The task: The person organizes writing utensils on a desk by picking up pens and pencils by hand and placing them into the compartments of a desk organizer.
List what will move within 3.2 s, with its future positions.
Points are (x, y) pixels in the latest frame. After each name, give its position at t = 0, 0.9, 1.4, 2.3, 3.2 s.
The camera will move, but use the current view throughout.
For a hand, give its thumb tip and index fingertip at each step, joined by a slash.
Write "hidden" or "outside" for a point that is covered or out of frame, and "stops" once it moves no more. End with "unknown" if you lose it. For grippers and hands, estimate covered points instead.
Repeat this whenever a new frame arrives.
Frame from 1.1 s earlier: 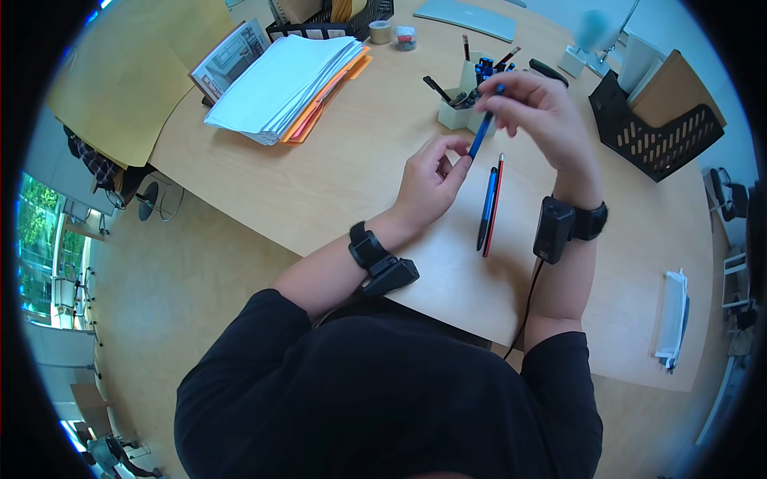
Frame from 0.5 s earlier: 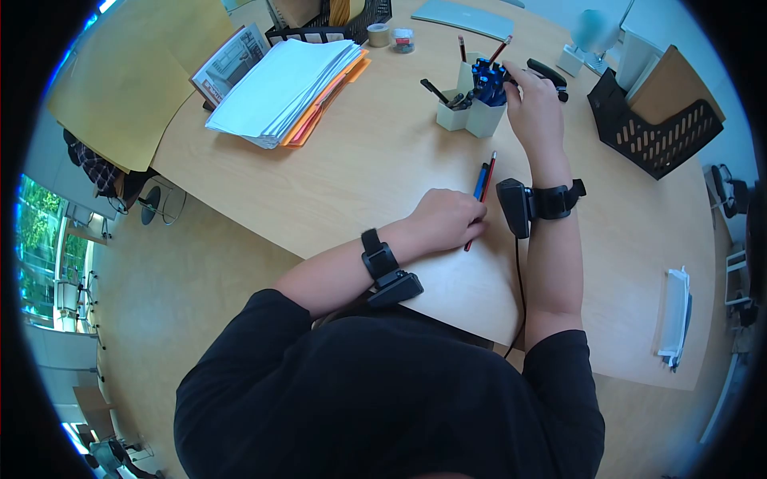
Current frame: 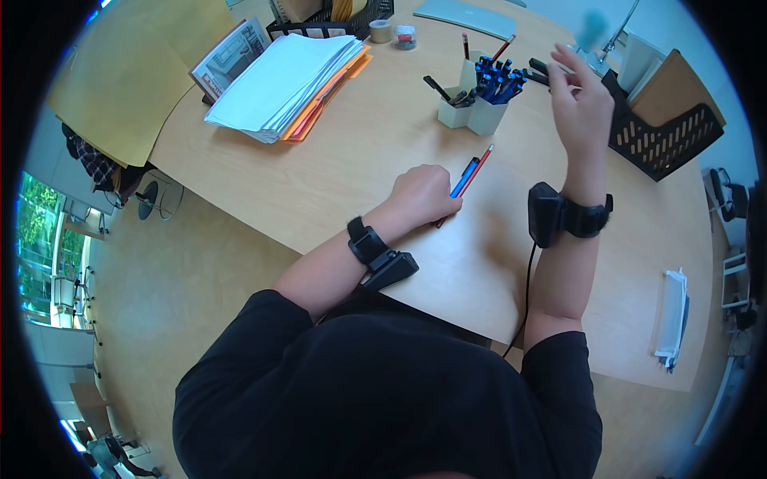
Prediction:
blue pen with black grip: (459, 186) (542, 95) (510, 88) hidden hidden
red pencil: (466, 186) (447, 145) (460, 181) (526, 162) (472, 53)
left hand: (451, 200)/(436, 204) (448, 164)/(443, 157) (444, 163)/(439, 164) (467, 195)/(464, 197) (469, 193)/(467, 196)
right hand: (554, 65)/(558, 46) (567, 80)/(555, 63) (523, 86)/(521, 72) (549, 98)/(546, 101) (523, 74)/(514, 65)

